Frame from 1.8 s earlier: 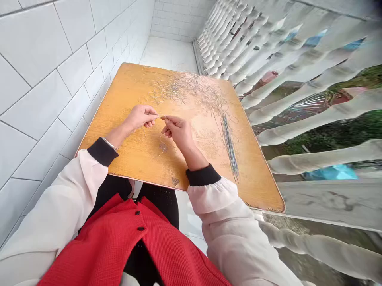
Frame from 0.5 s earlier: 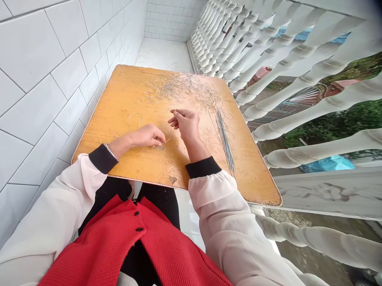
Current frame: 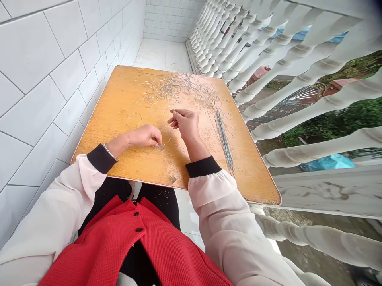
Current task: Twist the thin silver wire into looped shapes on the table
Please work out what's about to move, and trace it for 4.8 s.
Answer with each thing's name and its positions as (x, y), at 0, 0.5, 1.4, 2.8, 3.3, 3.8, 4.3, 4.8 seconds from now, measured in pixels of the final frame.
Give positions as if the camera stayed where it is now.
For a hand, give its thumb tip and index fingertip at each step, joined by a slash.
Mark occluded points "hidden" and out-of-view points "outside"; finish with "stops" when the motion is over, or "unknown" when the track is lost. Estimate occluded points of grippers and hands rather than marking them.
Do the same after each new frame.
thin silver wire: (166, 142) (158, 139) (142, 131) (140, 127) (140, 126) (139, 126) (160, 116) (154, 119)
left hand: (155, 146)/(159, 149) (154, 124)/(154, 124) (133, 123)/(133, 125) (131, 117)/(131, 121) (131, 118)/(131, 122) (132, 116)/(132, 117) (160, 113)/(159, 117) (154, 118)/(155, 119)
right hand: (171, 111)/(168, 113) (172, 115)/(167, 115) (157, 118)/(155, 119) (147, 102)/(142, 103) (162, 92)/(159, 93) (188, 79)/(189, 86) (168, 119)/(165, 120) (163, 120)/(159, 122)

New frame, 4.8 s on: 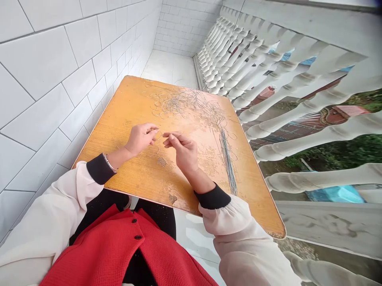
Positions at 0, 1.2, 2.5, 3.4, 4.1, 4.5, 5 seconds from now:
thin silver wire: (159, 132) (164, 132) (156, 110) (166, 136) (173, 138) (170, 130) (162, 125)
left hand: (159, 131)/(159, 132) (163, 138)/(160, 138) (161, 125)/(161, 128) (168, 139)/(165, 142) (178, 144)/(173, 143) (171, 134)/(164, 138) (162, 124)/(156, 129)
right hand: (168, 135)/(163, 136) (166, 138)/(167, 138) (162, 143)/(158, 144) (171, 132)/(168, 132) (172, 137)/(168, 137) (181, 129)/(173, 127) (170, 138)/(164, 133)

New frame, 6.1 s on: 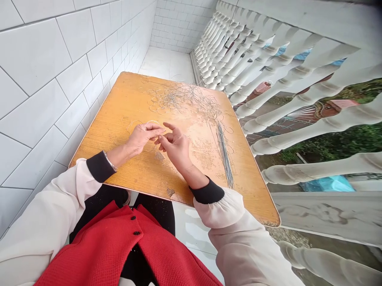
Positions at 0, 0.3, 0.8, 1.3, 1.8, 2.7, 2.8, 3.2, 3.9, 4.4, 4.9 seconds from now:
thin silver wire: (157, 123) (155, 123) (150, 111) (160, 110) (154, 108) (155, 106) (156, 106) (159, 125) (167, 132) (157, 111) (158, 116)
left hand: (166, 130)/(162, 134) (158, 118)/(154, 125) (158, 119)/(156, 124) (161, 126)/(159, 130) (156, 122)/(154, 126) (162, 119)/(156, 125) (160, 120)/(156, 125) (161, 127)/(160, 131) (166, 136)/(166, 137) (162, 123)/(159, 126) (158, 126)/(155, 127)
right hand: (157, 134)/(160, 125) (148, 142)/(149, 141) (151, 145)/(143, 144) (155, 139)/(152, 147) (155, 140)/(152, 143) (153, 134)/(153, 140) (151, 137)/(152, 140) (161, 129)/(159, 135) (174, 123)/(170, 126) (155, 133)/(156, 140) (162, 135)/(158, 138)

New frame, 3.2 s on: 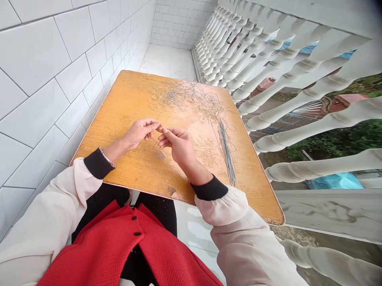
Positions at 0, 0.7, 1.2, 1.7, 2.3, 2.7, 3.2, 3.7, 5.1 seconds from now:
thin silver wire: (159, 124) (167, 131) (156, 110) (158, 115) (160, 114) (157, 115) (156, 110) (154, 107) (158, 102)
left hand: (161, 125)/(160, 130) (166, 135)/(166, 136) (162, 122)/(159, 125) (158, 125)/(155, 126) (158, 128)/(158, 128) (158, 129)/(157, 132) (158, 128)/(157, 133) (156, 125)/(154, 130) (163, 121)/(162, 127)
right hand: (161, 127)/(159, 134) (174, 121)/(170, 125) (155, 132)/(156, 139) (162, 134)/(158, 136) (162, 131)/(157, 135) (161, 131)/(158, 136) (163, 127)/(160, 132) (163, 130)/(160, 132) (168, 124)/(166, 128)

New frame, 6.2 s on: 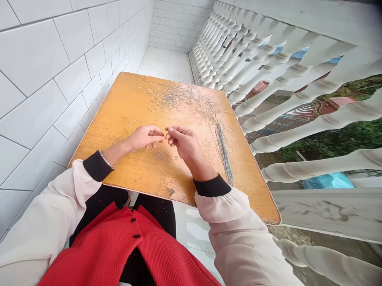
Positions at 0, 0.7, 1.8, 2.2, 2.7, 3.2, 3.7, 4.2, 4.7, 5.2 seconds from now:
thin silver wire: (164, 132) (165, 131) (161, 141) (160, 137) (161, 134) (158, 114) (157, 115) (162, 148) (166, 157) (174, 153)
left hand: (163, 137)/(163, 137) (168, 150)/(162, 153) (158, 149)/(160, 151) (158, 138)/(157, 141) (161, 134)/(160, 136) (154, 123)/(152, 124) (155, 123)/(153, 124) (161, 137)/(160, 138) (168, 145)/(166, 145) (168, 159)/(168, 157)
right hand: (166, 128)/(167, 133) (165, 133)/(168, 141) (166, 131)/(166, 137) (169, 130)/(167, 135) (157, 142)/(155, 144) (150, 141)/(151, 143) (150, 143)/(150, 145) (170, 121)/(167, 126) (173, 119)/(172, 125) (185, 115)/(184, 121)

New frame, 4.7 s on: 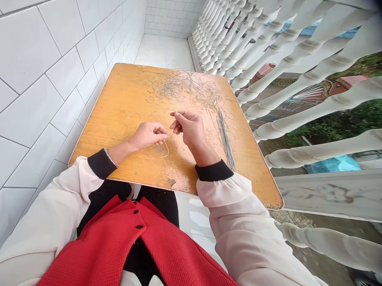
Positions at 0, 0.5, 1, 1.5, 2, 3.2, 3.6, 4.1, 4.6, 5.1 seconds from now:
thin silver wire: (166, 149) (174, 145) (173, 147) (173, 149) (174, 149) (169, 149) (167, 146) (166, 146) (167, 135) (162, 131)
left hand: (168, 136)/(166, 136) (168, 151)/(168, 149) (159, 151)/(165, 156) (161, 152)/(162, 156) (159, 151)/(162, 151) (162, 152)/(159, 154) (157, 126)/(156, 134) (161, 137)/(157, 141) (160, 142)/(161, 143) (156, 133)/(159, 134)
right hand: (172, 109)/(171, 116) (184, 105)/(183, 111) (179, 112)/(175, 115) (175, 111)/(173, 115) (177, 109)/(175, 114) (175, 114)/(173, 118) (174, 115)/(172, 119) (175, 114)/(173, 118) (168, 111)/(169, 122) (158, 126)/(163, 129)

